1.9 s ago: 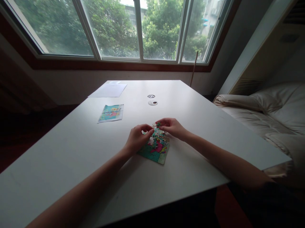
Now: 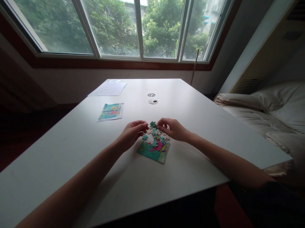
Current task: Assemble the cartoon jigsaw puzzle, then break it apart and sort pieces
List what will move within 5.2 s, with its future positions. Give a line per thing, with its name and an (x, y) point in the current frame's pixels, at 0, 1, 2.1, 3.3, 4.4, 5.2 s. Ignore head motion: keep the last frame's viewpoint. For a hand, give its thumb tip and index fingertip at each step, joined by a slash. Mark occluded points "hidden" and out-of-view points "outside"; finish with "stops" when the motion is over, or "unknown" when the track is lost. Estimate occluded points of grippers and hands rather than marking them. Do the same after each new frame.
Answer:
left hand: (149, 125)/(148, 127) (151, 129)/(151, 127) (155, 144)/(155, 139) (155, 133)/(154, 133) (157, 132)/(154, 130) (150, 132)/(150, 130)
right hand: (159, 129)/(158, 129) (161, 126)/(160, 127) (162, 148)/(159, 137) (159, 130)/(159, 133) (156, 131)/(157, 130) (162, 135)/(160, 132)

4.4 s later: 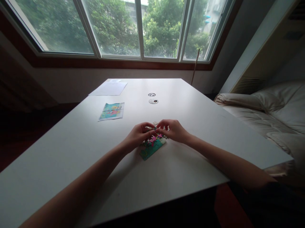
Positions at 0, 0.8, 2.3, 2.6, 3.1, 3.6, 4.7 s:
colorful cartoon jigsaw puzzle pieces: (153, 142) (153, 141) (157, 134) (156, 134) (155, 135) stops
left hand: (158, 132)/(156, 130) (151, 132)/(151, 129) (155, 143)/(155, 137) (155, 144)/(154, 137) (155, 136)/(153, 136) (158, 133)/(156, 133) (155, 129)/(152, 132)
right hand: (157, 131)/(158, 130) (163, 135)/(162, 132) (162, 145)/(161, 134) (163, 145)/(161, 133) (159, 133)/(159, 132) (160, 126)/(160, 128) (161, 128)/(162, 129)

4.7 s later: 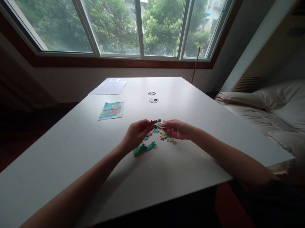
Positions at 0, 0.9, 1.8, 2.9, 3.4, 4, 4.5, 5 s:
left hand: (155, 127)/(152, 130) (155, 126)/(155, 128) (153, 129)/(152, 132) (143, 151)/(145, 148) (146, 148)/(146, 147) (155, 135)/(154, 137) (155, 133)/(155, 134) (152, 126)/(152, 128)
right hand: (161, 126)/(163, 127) (158, 130)/(159, 121) (159, 127)/(159, 125) (157, 154)/(156, 146) (159, 152)/(159, 147) (157, 138)/(156, 133) (158, 133)/(157, 130) (156, 131)/(156, 130)

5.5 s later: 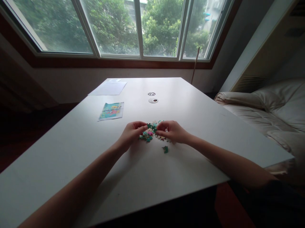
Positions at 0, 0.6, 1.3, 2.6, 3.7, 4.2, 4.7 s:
colorful cartoon jigsaw puzzle pieces: (152, 132) (154, 132) (153, 131) (153, 132) (106, 139) (97, 136) (101, 135)
left hand: (150, 127)/(149, 127) (154, 129)/(152, 132) (149, 134)/(150, 133) (143, 137)/(142, 123) (105, 146)/(100, 133) (91, 148)/(84, 134) (101, 143)/(94, 129)
right hand: (157, 133)/(157, 133) (157, 134)/(157, 132) (161, 142)/(162, 138) (165, 151)/(165, 125) (107, 150)/(105, 130) (106, 133)/(108, 120) (126, 129)/(123, 124)

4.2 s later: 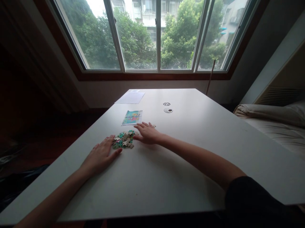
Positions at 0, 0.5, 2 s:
colorful cartoon jigsaw puzzle pieces: (124, 139) (128, 139) (118, 140)
left hand: (120, 149)/(114, 136) (127, 146)/(122, 133) (150, 136)/(143, 128)
right hand: (133, 138)/(134, 126) (147, 135)/(144, 131) unknown

